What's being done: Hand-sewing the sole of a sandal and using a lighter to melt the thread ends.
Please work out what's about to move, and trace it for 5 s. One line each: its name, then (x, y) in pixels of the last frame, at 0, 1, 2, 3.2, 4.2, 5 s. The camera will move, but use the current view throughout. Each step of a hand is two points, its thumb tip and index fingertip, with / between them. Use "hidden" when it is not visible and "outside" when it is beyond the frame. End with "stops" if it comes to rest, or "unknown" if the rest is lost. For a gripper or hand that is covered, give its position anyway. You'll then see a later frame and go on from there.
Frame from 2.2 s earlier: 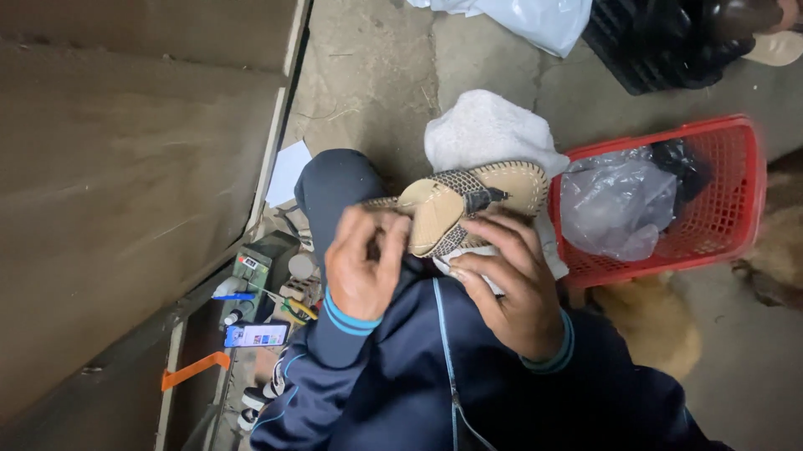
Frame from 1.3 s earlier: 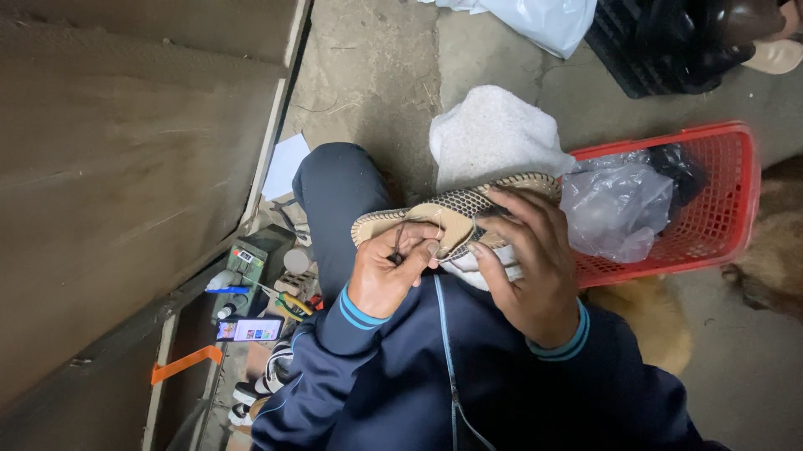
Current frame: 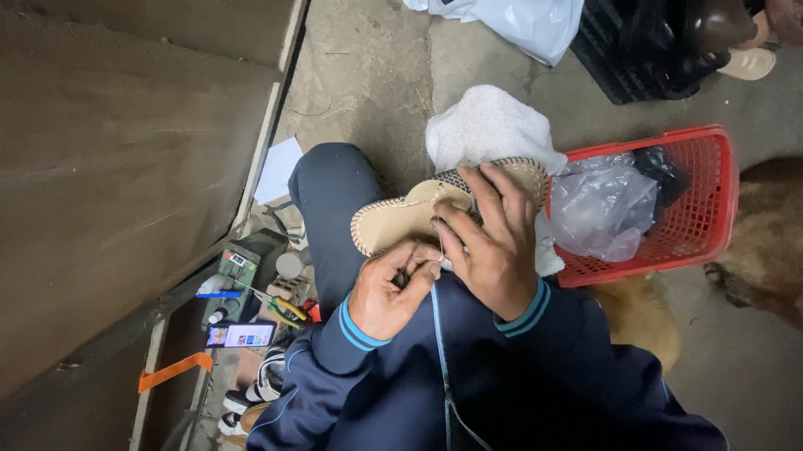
tan flip-flop sandal with patterned strap: (445, 204) (452, 201) (450, 200) (443, 200) (436, 197) (431, 193)
sewing awl with wooden handle: (399, 278) (365, 256) (398, 247) hidden hidden hidden
left hand: (437, 264)/(447, 257) (391, 233)/(396, 220) (435, 234)/(441, 224) (301, 245)/(308, 244) (307, 291)/(314, 293) (257, 256)/(245, 262)
right hand: (433, 219)/(439, 211) (463, 218)/(455, 217) (465, 223)/(464, 222) (457, 200)/(458, 199) (453, 203)/(460, 194) (451, 204)/(457, 192)

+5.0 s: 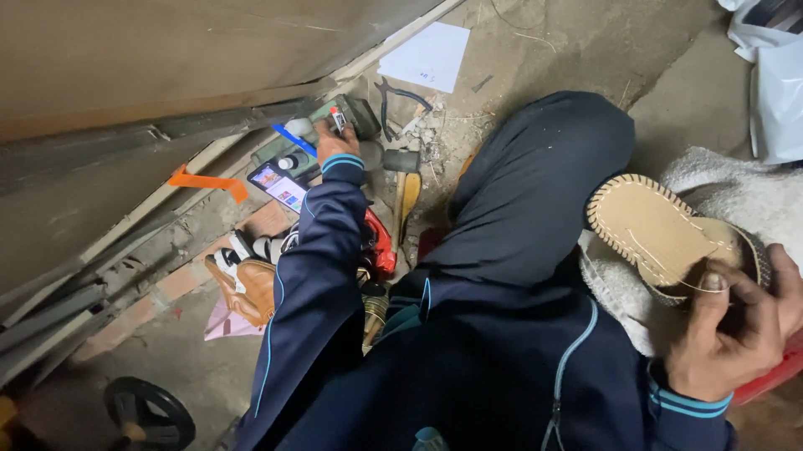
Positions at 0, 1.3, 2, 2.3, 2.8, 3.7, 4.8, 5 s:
tan flip-flop sandal with patterned strap: (688, 244) (721, 260) (795, 303) (734, 286) (709, 274) (724, 299) (710, 274) (716, 275)
small lighter with red button: (338, 119) (362, 114) (728, 240) outside (797, 376) outside (699, 316) (733, 316)
sewing awl with wooden handle: hidden hidden (557, 255) hidden hidden (631, 359) hidden hidden
left hand: (346, 124)/(328, 119) (359, 117)/(352, 119) (570, 218)/(584, 189) (673, 273)/(655, 277) (660, 308)/(664, 301) (680, 325)/(684, 319) (643, 295)/(648, 283) (648, 286)/(653, 270)
right hand: (717, 279)/(720, 266) (731, 279)/(730, 270) (733, 350)/(743, 344) (735, 393)/(725, 388) outside (754, 350)/(788, 341) (771, 333)/(793, 332) (748, 304)/(763, 308)

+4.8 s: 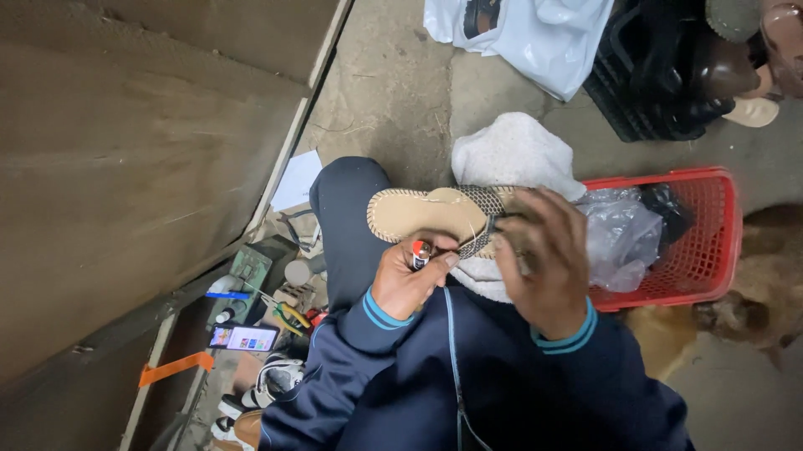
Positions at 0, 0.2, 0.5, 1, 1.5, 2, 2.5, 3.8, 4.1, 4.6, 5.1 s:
tan flip-flop sandal with patterned strap: (458, 218) (453, 218) (451, 218) (459, 234) (461, 235) (459, 232) (458, 233) (465, 238) (462, 238) (469, 241) (474, 245)
small lighter with red button: (420, 254) (418, 243) (414, 245) (413, 245) (414, 249) (418, 252) (417, 252) (409, 261) (431, 266) stops
left hand: (452, 257)/(453, 246) (433, 251)/(439, 237) (427, 249)/(438, 240) (443, 248)/(441, 251) (440, 245)/(428, 264) (437, 244)/(425, 255) (437, 243)/(424, 255) (432, 256)/(422, 254) (428, 246)/(444, 273) (428, 251)/(437, 281) (427, 252)/(433, 280)
right hand: (499, 233)/(500, 225) (468, 225)/(471, 222) (464, 221)/(480, 176) (469, 267)/(468, 248) (473, 257)/(474, 242) (450, 244)/(459, 240) (461, 258)/(464, 261) (459, 275)/(463, 276) (459, 280)/(459, 279) (459, 283)/(461, 285) (460, 287)/(462, 292)

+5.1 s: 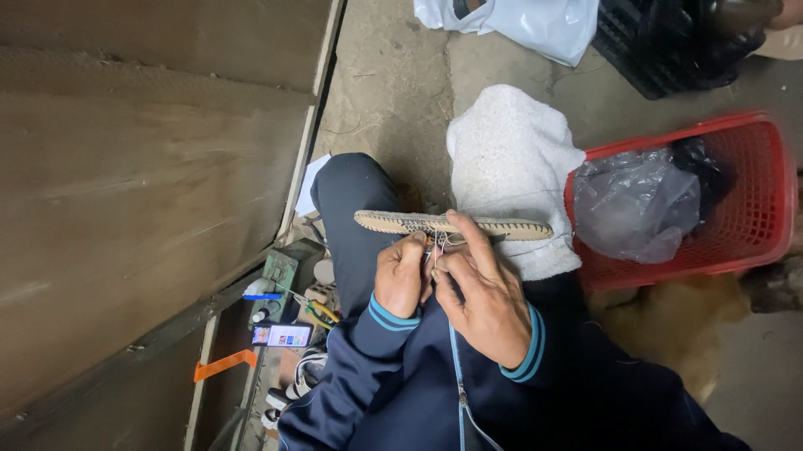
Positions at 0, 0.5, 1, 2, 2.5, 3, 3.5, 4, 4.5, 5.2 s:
tan flip-flop sandal with patterned strap: (449, 225) (447, 229) (450, 224) (399, 207) (434, 202) (461, 182) (464, 153) (467, 148) (472, 150) (463, 171)
small lighter with red button: (427, 253) (428, 253) (408, 248) (349, 233) (376, 206) (343, 219) (343, 185) (430, 210) (441, 208) (457, 206)
left hand: (421, 239)/(430, 266) (418, 242)/(429, 260) (429, 239)/(424, 252) (374, 243)/(370, 251) (394, 207)/(392, 201) (376, 212)/(368, 191) (377, 170)/(359, 152) (448, 204)/(452, 222) (466, 206)/(462, 236) (457, 184)/(480, 210)
right hand: (439, 269)/(441, 273) (437, 274)/(436, 275) (451, 260)/(453, 262) (441, 222)/(422, 206) (447, 241)/(429, 233) (474, 197)/(461, 196) (514, 161)/(505, 169) (525, 158)/(517, 164) (531, 174)/(519, 183) (487, 219)/(478, 217)

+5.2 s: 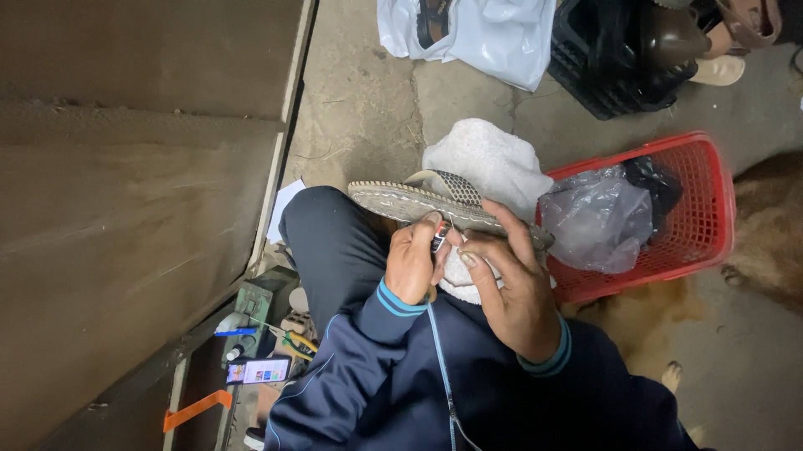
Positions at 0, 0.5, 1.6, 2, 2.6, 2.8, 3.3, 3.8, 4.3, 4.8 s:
tan flip-flop sandal with patterned strap: (445, 208) (444, 208) (433, 221) (432, 219) (429, 210) (432, 228) (409, 245) (402, 236) (385, 172) (458, 124)
small lighter with red button: (439, 237) (440, 238) (334, 234) (325, 246) (317, 257) (305, 282) (305, 322) (303, 281) (336, 195) (413, 114)
sewing awl with wooden handle: (432, 292) (434, 294) (366, 285) (358, 295) (363, 316) (364, 336) (363, 300) (362, 272) (362, 251) (342, 225)
left hand: (438, 217)/(461, 240) (436, 221)/(460, 242) (361, 230)/(361, 224) (352, 241)/(357, 243) (340, 250)/(351, 243) (317, 271)/(353, 260) (355, 306)/(336, 268) (349, 274)/(339, 261) (365, 186)/(358, 195) (433, 118)/(428, 123)
right hand: (471, 254)/(462, 252) (471, 255)/(462, 252) (490, 229)/(476, 231) (579, 202)/(564, 208) (554, 216)/(543, 198) (595, 225)/(556, 206) (531, 268)/(533, 239) (545, 255)/(553, 232) (581, 215)/(578, 205) (584, 221)/(570, 216)

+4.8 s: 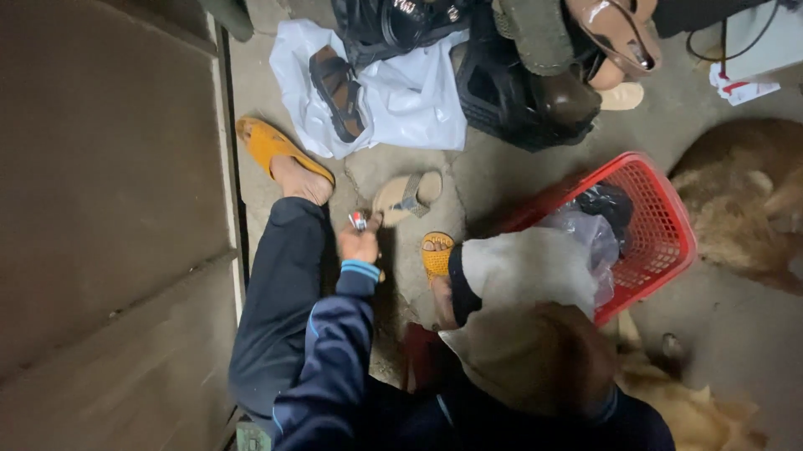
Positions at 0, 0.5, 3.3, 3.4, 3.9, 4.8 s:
tan flip-flop sandal with patterned strap: (406, 198) (409, 177) stops
tan flip-flop sandal with patterned strap: (537, 33) (537, 33) (513, 192) (517, 191) (477, 324) (451, 333)
small lighter with red button: (358, 220) (232, 312) hidden hidden (253, 445) (253, 445)
sewing awl with wooden handle: (318, 371) (286, 355) hidden hidden hidden hidden
left hand: (379, 214)/(376, 218) (262, 290)/(262, 282) (242, 437)/(248, 441) (232, 439)/(245, 432) (295, 407)/(252, 399) (364, 346)/(365, 365)
right hand: (548, 321)/(533, 314) (556, 299)/(537, 294) (605, 212)/(581, 211) (603, 225)/(597, 227) (600, 353)/(573, 378) (548, 305)/(537, 304)

